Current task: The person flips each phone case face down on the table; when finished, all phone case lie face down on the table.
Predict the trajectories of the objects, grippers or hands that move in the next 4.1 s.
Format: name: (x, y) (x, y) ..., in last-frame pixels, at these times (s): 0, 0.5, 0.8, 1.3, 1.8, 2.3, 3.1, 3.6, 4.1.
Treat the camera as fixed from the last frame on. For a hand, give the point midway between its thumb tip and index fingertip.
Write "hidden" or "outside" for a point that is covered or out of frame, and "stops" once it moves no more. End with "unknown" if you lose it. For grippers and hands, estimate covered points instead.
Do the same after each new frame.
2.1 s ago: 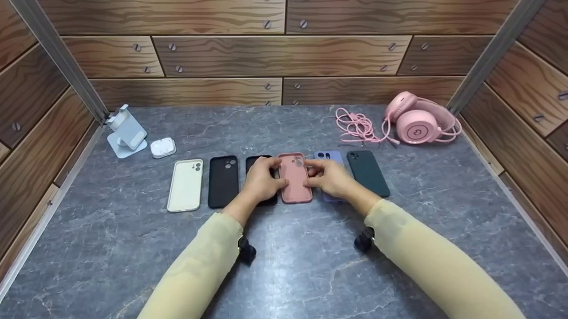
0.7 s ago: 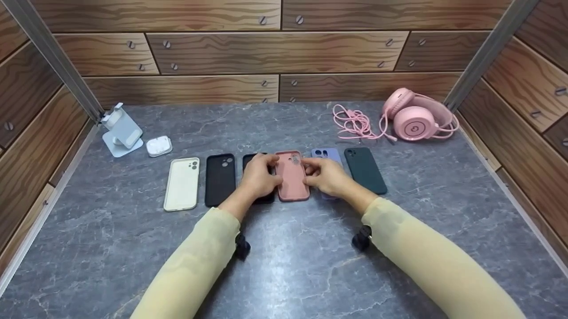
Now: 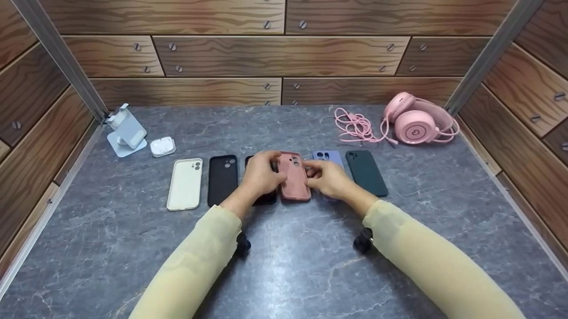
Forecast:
left hand: (291, 167) (292, 164) (294, 164) (295, 164) (297, 164) (296, 165) (293, 166) (296, 165) (304, 166)
right hand: (311, 176) (311, 176) (311, 176) (310, 177) (309, 178) (309, 179) (314, 172) (307, 165) (310, 163)

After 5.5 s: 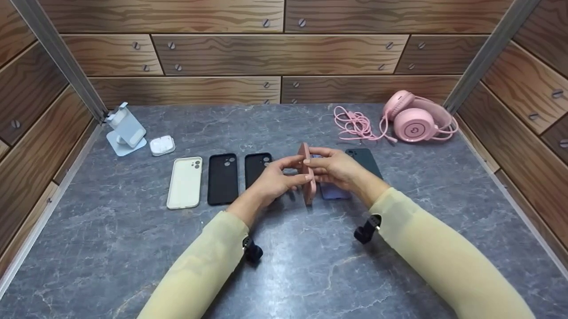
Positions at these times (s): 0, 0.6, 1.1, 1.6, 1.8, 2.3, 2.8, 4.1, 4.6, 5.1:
pink phone case: (307, 174) (307, 174) (306, 168) (304, 164) (302, 164) (298, 164) (297, 166) (298, 172) stops
left hand: (316, 170) (317, 171) (308, 165) (300, 160) (299, 160) (294, 158) (294, 160) (295, 164) stops

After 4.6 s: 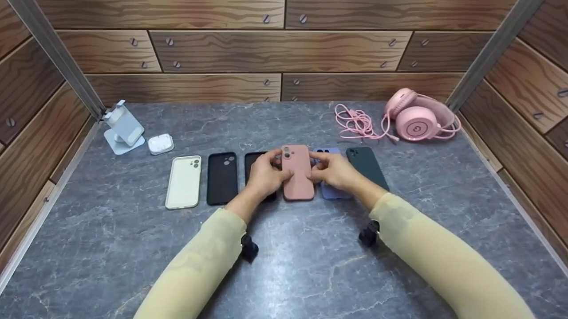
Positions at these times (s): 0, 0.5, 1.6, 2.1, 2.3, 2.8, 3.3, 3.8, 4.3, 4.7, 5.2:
left hand: (295, 164) (295, 166) (296, 166) (286, 156) (273, 155) (259, 161) (258, 165) (258, 168) (263, 174) stops
right hand: (315, 168) (315, 168) (317, 169) (315, 166) (310, 164) (294, 165) (284, 168) (282, 169) stops

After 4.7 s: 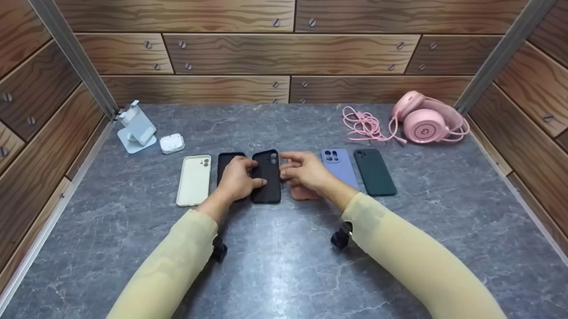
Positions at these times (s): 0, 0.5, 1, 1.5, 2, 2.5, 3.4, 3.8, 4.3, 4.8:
black phone case with narrow camera cutout: (265, 176) (264, 175) (264, 174) (268, 170) (269, 170) (266, 170) (263, 172) (260, 172) (259, 170) (263, 164)
left hand: (270, 176) (271, 175) (271, 174) (274, 168) (279, 165) (277, 161) (274, 158) (270, 160) (262, 160) (263, 155)

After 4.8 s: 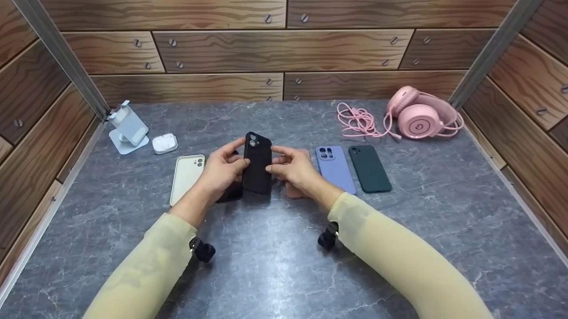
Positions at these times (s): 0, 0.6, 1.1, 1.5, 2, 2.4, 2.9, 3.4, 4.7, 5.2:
black phone case with narrow camera cutout: (257, 163) (262, 167) (264, 168) (264, 170) (264, 172) (264, 174) stops
left hand: (257, 154) (260, 159) (261, 162) (262, 164) (262, 166) (262, 168) (262, 169) (262, 171) (224, 170) (224, 173)
right hand: (277, 163) (282, 163) (283, 164) (284, 165) (284, 167) (284, 169) (284, 170) (284, 170) (257, 166) (251, 170)

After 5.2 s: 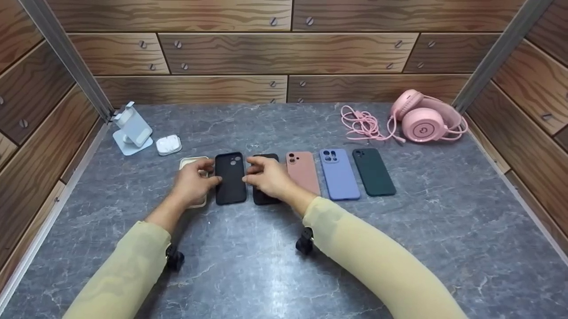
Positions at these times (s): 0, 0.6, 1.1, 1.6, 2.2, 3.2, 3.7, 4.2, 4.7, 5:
left hand: (228, 175) (229, 176) (229, 177) (229, 177) (228, 176) (236, 167) (235, 166) (230, 166) (235, 166) (239, 168)
right hand: (255, 172) (252, 178) (251, 183) (251, 183) (251, 184) (252, 185) (253, 180) (256, 169) (246, 170) (248, 167)

